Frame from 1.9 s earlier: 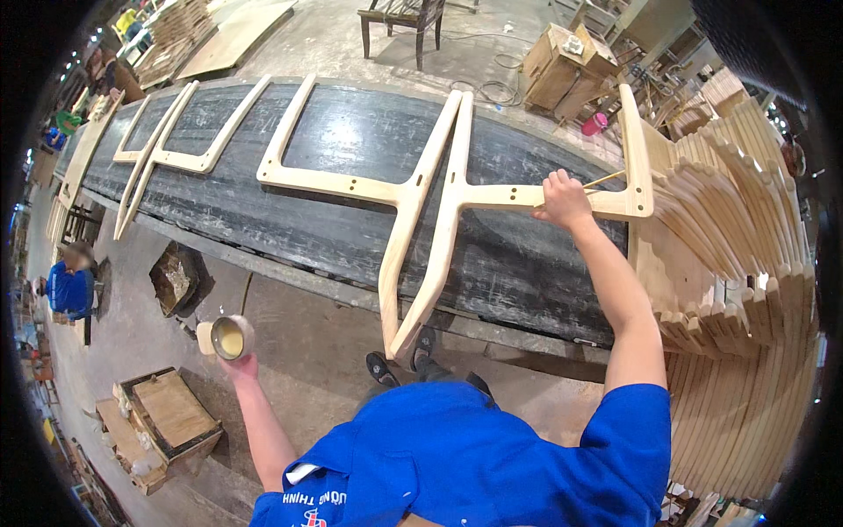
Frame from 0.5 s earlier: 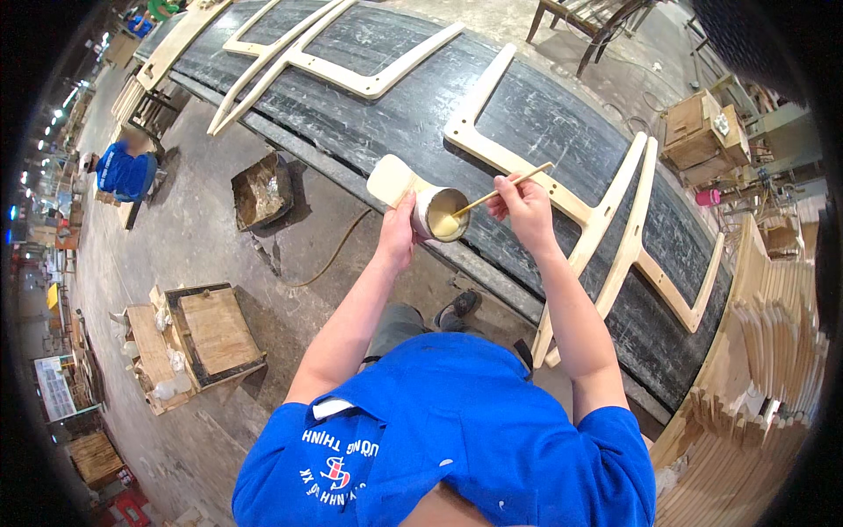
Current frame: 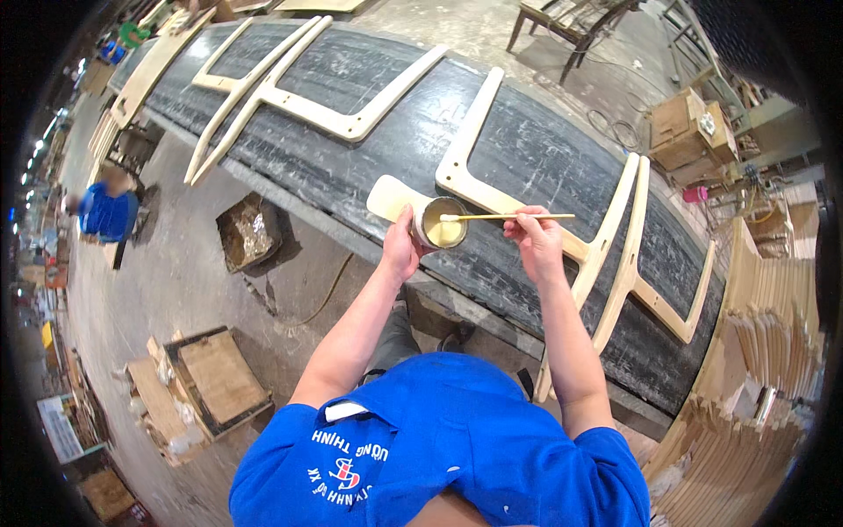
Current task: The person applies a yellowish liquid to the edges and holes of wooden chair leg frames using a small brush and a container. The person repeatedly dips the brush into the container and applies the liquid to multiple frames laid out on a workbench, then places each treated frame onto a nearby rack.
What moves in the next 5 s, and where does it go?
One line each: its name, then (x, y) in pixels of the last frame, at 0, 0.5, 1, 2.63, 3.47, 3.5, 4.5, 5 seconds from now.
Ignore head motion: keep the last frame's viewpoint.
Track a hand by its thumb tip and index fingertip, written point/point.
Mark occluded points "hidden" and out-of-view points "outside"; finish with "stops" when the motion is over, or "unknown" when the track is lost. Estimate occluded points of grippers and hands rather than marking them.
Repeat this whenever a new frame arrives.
metal glue cup with wooden paddle base: (437, 221) (416, 184) (360, 215) (362, 232) (377, 226) (377, 224) (519, 222) (505, 221)
thin yellow glue brush: (508, 217) (500, 161) (466, 154) (469, 141) (471, 160) (470, 160) (592, 249) (601, 237)
left hand: (406, 205)/(430, 206) (388, 170)/(408, 173) (334, 207)/(358, 204) (339, 223)/(361, 220) (349, 217)/(371, 213) (351, 214)/(373, 211) (499, 202)/(516, 207) (484, 205)/(501, 207)
right hand: (524, 213)/(520, 211) (507, 152)/(507, 158) (459, 148)/(470, 153) (463, 139)/(472, 143) (468, 159)/(465, 158) (471, 161)/(467, 161) (601, 248)/(600, 247) (608, 231)/(605, 238)

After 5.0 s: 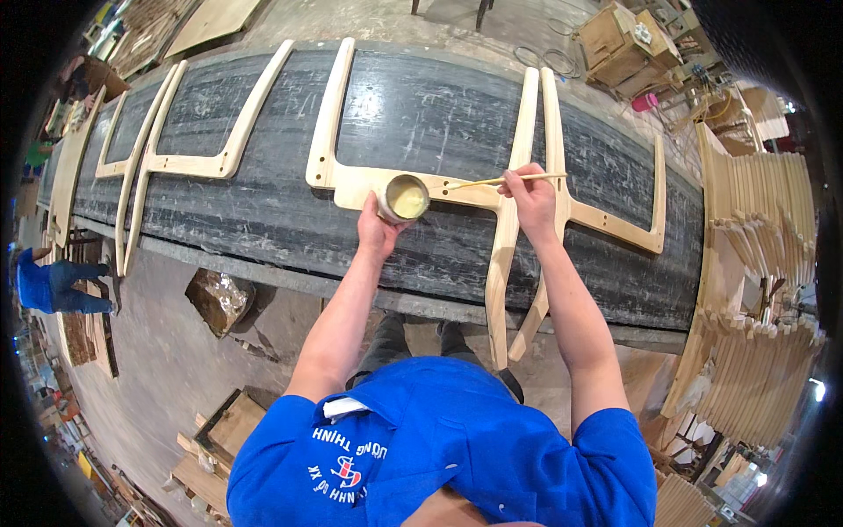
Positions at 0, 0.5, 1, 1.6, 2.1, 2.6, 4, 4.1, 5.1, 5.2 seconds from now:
metal glue cup with wooden paddle base: (400, 198) (354, 230) (358, 234) (363, 237) (370, 223) (493, 235) (468, 194) (463, 198) (411, 262) (410, 263)
thin yellow glue brush: (504, 180) (468, 176) (472, 164) (458, 169) (470, 173) (573, 222) (563, 173) (563, 167) (521, 161) (521, 164)
left hand: (369, 192)/(392, 184) (328, 229)/(352, 217) (331, 233)/(355, 221) (335, 235)/(357, 224) (341, 216)/(358, 206) (463, 219)/(482, 214) (439, 187)/(459, 183) (433, 192)/(454, 185) (385, 261)/(407, 247) (384, 261)/(405, 247)
right hand: (510, 172)/(510, 179) (460, 175)/(471, 176) (464, 163)/(478, 164) (448, 169)/(459, 167) (464, 182)/(464, 177) (584, 210)/(577, 217) (577, 161)/(574, 171) (568, 157)/(567, 167) (522, 166)/(516, 162) (523, 169)/(517, 167)

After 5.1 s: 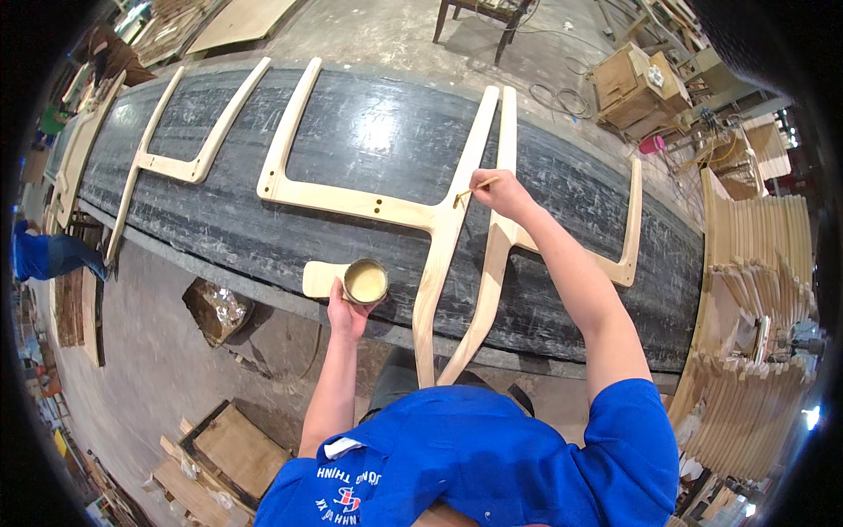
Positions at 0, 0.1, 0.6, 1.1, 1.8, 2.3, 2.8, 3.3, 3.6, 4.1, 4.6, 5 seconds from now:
metal glue cup with wooden paddle base: (361, 282) (359, 282) (456, 282) (589, 319) stops
thin yellow glue brush: (478, 186) (477, 189) (610, 240) hidden hidden (720, 386) (517, 306) (501, 269) (467, 283) stops
white cloth rag: hidden hidden hidden (702, 447) (718, 435) (713, 375) (386, 262) (420, 208) (422, 206) (428, 199) stops
left hand: (336, 278)/(360, 267) (335, 278)/(358, 267) (440, 263)/(450, 260) (587, 307)/(583, 306) (620, 286)/(610, 275) (704, 358)/(705, 346) (393, 271)/(388, 262) (431, 224)/(427, 207) (432, 216)/(432, 201) (433, 221)/(442, 203) (438, 202)/(430, 194) (438, 207)/(442, 192)
right hand: (478, 191)/(473, 187) (479, 194)/(472, 193) (604, 234)/(601, 231) (690, 398)/(689, 398) (714, 441)/(714, 439) (721, 373)/(719, 370) (514, 317)/(513, 306) (463, 261)/(470, 243) (428, 297)/(435, 266) (434, 288)/(433, 268) (434, 288)/(434, 268) (431, 297)/(434, 262)

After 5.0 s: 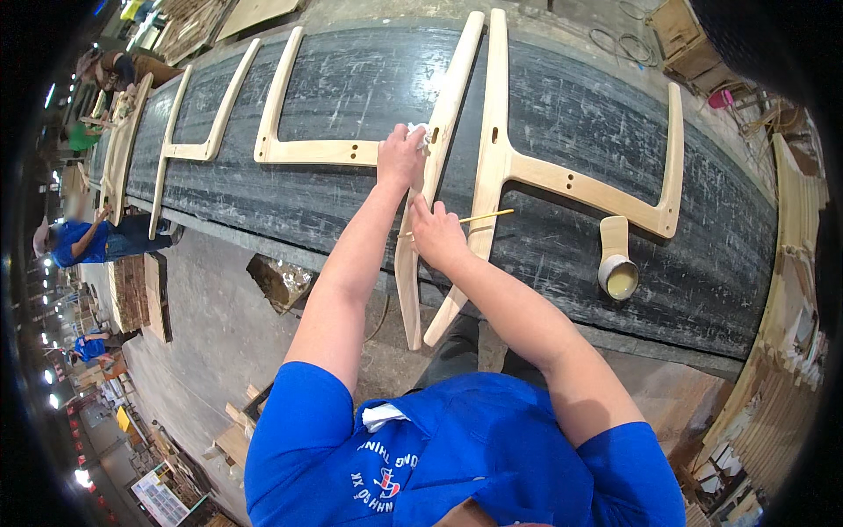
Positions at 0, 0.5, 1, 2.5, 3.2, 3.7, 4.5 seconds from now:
thin yellow glue brush: (461, 221) (461, 217) (462, 222) (458, 217) (457, 220) (460, 212) (509, 257)
white cloth rag: (419, 134) (402, 158) (406, 140) (403, 155) (398, 136) (416, 154) (406, 151)
left hand: (421, 145)/(424, 130) (401, 176)/(407, 159) (404, 145)/(401, 139) (413, 170)/(413, 157) (394, 141)/(389, 125) (415, 165)/(420, 156) (409, 163)/(412, 151)
right hand: (419, 241)/(419, 203) (416, 240)/(420, 197) (418, 244)/(417, 200) (416, 246)/(416, 205) (416, 245)/(413, 203) (420, 230)/(419, 215) (473, 275)/(467, 251)

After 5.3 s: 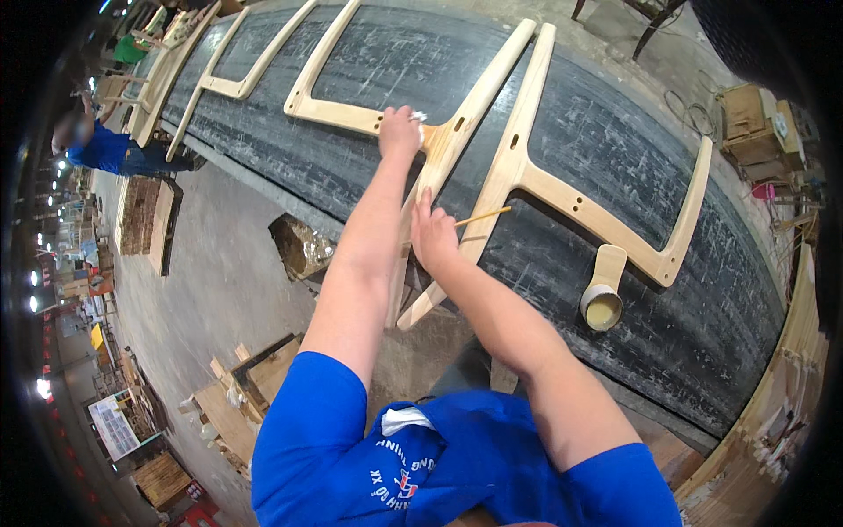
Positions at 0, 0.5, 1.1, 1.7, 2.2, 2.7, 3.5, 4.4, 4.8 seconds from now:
thin yellow glue brush: (461, 223) (460, 219) (468, 219) (466, 218) (591, 299) (591, 324) (589, 359) (439, 380) (654, 371)
white cloth rag: (418, 123) (435, 129) (426, 118) (441, 128) (435, 176) (526, 266) (365, 434) hidden hidden
left hand: (417, 118)/(411, 113) (439, 137)/(437, 129) (427, 122)/(425, 115) (447, 142)/(450, 132) (433, 170)/(434, 160) (519, 261)/(527, 256) (361, 437)/(359, 435) (358, 390)/(360, 392) (507, 305)/(503, 310)
right hand: (423, 228)/(418, 200) (420, 230)/(417, 196) (432, 228)/(420, 201) (425, 231)/(429, 219) (547, 309)/(549, 285) (713, 352)/(716, 336) (583, 357)/(579, 331) (437, 383)/(451, 367) (653, 369)/(653, 363)

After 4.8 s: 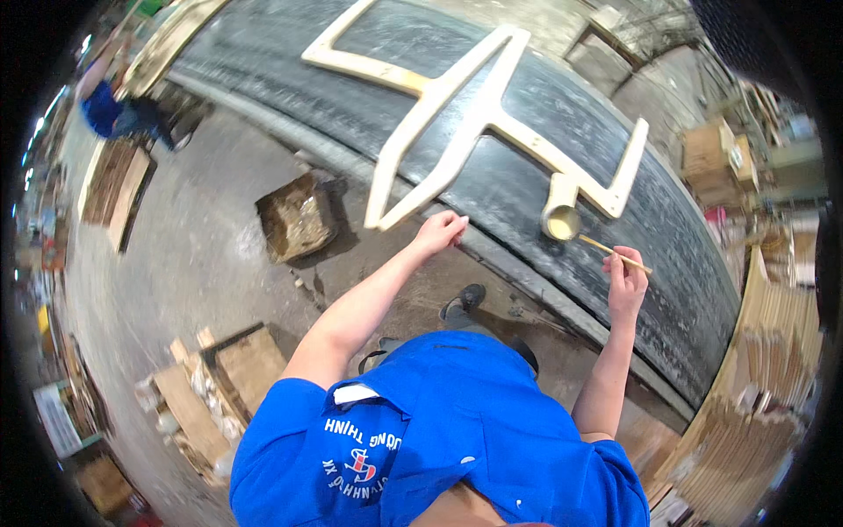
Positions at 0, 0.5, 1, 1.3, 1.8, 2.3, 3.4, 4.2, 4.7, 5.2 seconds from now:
metal glue cup with wooden paddle base: (561, 217) (546, 222) (529, 182) (504, 154) (469, 116) (481, 98) (441, 135) (450, 137) (484, 117) (527, 131)
thin yellow glue brush: (615, 254) (648, 262) (610, 184) (553, 149) (533, 132) (529, 127) (489, 78) (489, 77) (543, 110) (578, 146)
left hand: (464, 220)/(460, 230) (551, 201)/(547, 192) (516, 168)/(522, 177) (487, 140)/(494, 147) (443, 109)/(461, 117) (451, 93)/(469, 100) (415, 137)/(439, 142) (421, 138)/(442, 143) (449, 120)/(457, 124) (483, 130)/(489, 129)
right hand: (614, 251)/(612, 248) (656, 265)/(653, 260) (610, 181)/(609, 184) (552, 145)/(555, 151) (549, 130)/(547, 131) (544, 123)/(538, 131) (484, 75)/(493, 79) (489, 77)/(491, 77) (541, 104)/(541, 110) (590, 143)/(586, 146)

